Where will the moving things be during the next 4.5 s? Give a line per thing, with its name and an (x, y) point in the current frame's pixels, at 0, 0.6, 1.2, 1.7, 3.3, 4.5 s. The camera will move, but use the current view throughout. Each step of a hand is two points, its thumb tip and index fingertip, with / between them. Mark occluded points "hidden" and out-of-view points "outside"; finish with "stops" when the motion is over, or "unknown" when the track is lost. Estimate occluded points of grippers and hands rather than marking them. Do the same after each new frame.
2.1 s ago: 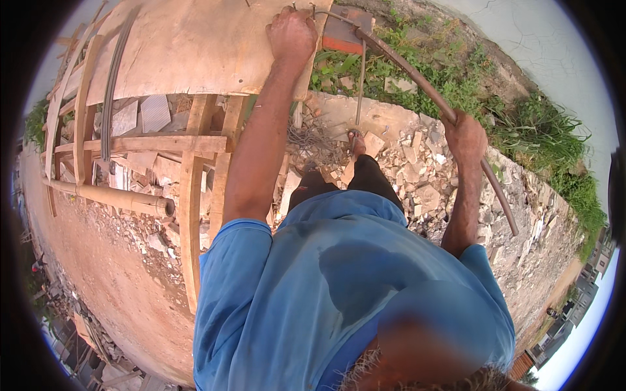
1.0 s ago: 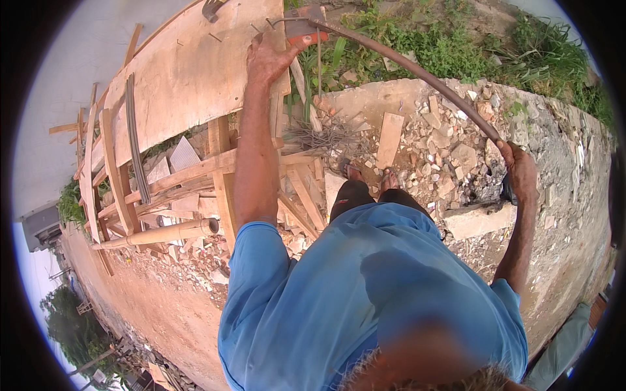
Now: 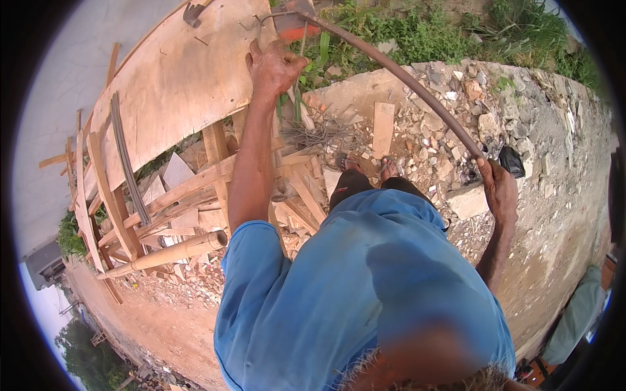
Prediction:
long rusty rebar bending wrench: (416, 86) (383, 41) (345, 24) outside outside outside
thin bent steel rebar: (276, 14) (273, 15) outside (288, 11) (320, 11) (314, 9)
left hand: (306, 62)/(297, 60) (265, 58)/(259, 45) (275, 39)/(276, 37) outside outside/(297, 2) outside/(294, 1)
right hand: (478, 161)/(484, 173) (384, 58)/(397, 60) (323, 25)/(321, 20) outside outside outside

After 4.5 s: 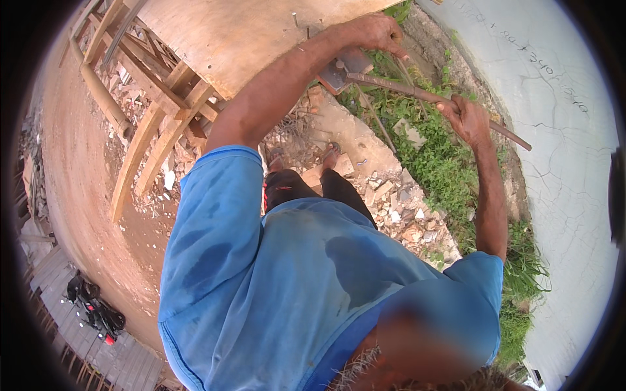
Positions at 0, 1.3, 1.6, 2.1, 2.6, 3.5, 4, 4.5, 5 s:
long rusty rebar bending wrench: (435, 100) (385, 181) (380, 186) (381, 180) (358, 179) (452, 84) (520, 89) (421, 71) (363, 101)
thin bent steel rebar: (381, 70) (385, 81) (384, 83) (386, 84) (380, 86) (343, 52) (475, 44) (378, 22) (357, 34)
left hand: (407, 61)/(383, 45) (429, 52)/(423, 35) (432, 53)/(423, 38) (428, 54)/(422, 40) (428, 54)/(423, 42) (408, 42)/(403, 39) (492, 5)/(481, 17) outside (392, 26)/(389, 19)
right hand: (437, 105)/(454, 112) (376, 174)/(377, 206) (371, 178)/(372, 207) (372, 180)/(375, 207) (349, 180)/(344, 208) (432, 75)/(439, 87) (490, 87)/(480, 93) (423, 87)/(432, 78) (366, 109)/(371, 96)

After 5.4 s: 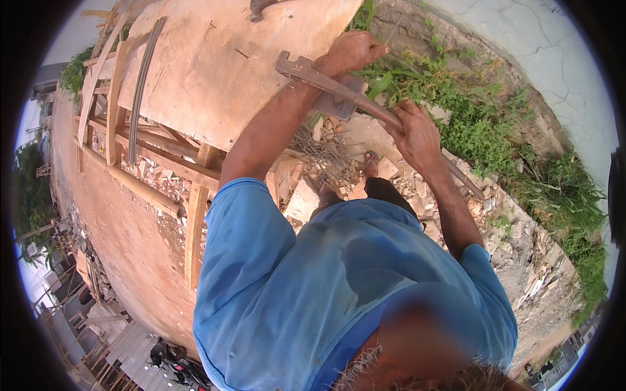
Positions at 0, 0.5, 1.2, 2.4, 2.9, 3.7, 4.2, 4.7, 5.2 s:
long rusty rebar bending wrench: (383, 114) (440, 102) (434, 72) (440, 122) (435, 149) (408, 182) (409, 189) (400, 183) (397, 186)
thin bent steel rebar: (367, 68) (356, 97) (370, 98) (356, 95) (364, 91) (376, 82) (379, 77) (371, 74) (359, 73)
left hand: (388, 50)/(373, 52) (389, 48)/(381, 46) (390, 52)/(380, 48) (383, 42)/(374, 41) (392, 36)/(383, 34) (403, 31)/(397, 24) (404, 27)/(393, 22) (393, 26)/(390, 22) (388, 33)/(387, 30)
right hand: (388, 123)/(394, 108) (460, 129)/(467, 128) (436, 73)/(455, 72) (438, 129)/(454, 126) (425, 154)/(442, 167) (398, 180)/(412, 195) (393, 184)/(411, 195) (386, 190)/(403, 201) (386, 192)/(401, 203)

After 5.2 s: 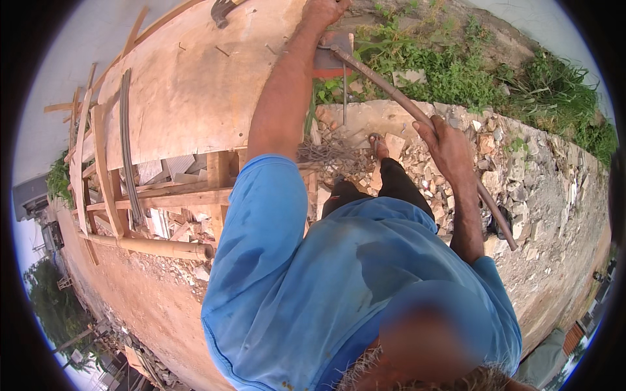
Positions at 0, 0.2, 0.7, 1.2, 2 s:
long rusty rebar bending wrench: (423, 117) (419, 121) (425, 98) (419, 92) (418, 116)
thin bent steel rebar: (333, 49) (334, 47) (315, 52) (310, 60) (338, 46)
right hand: (417, 125)/(434, 134) (411, 128)/(428, 137) (425, 112)/(438, 123) (425, 103)/(437, 108) (416, 126)/(431, 135)

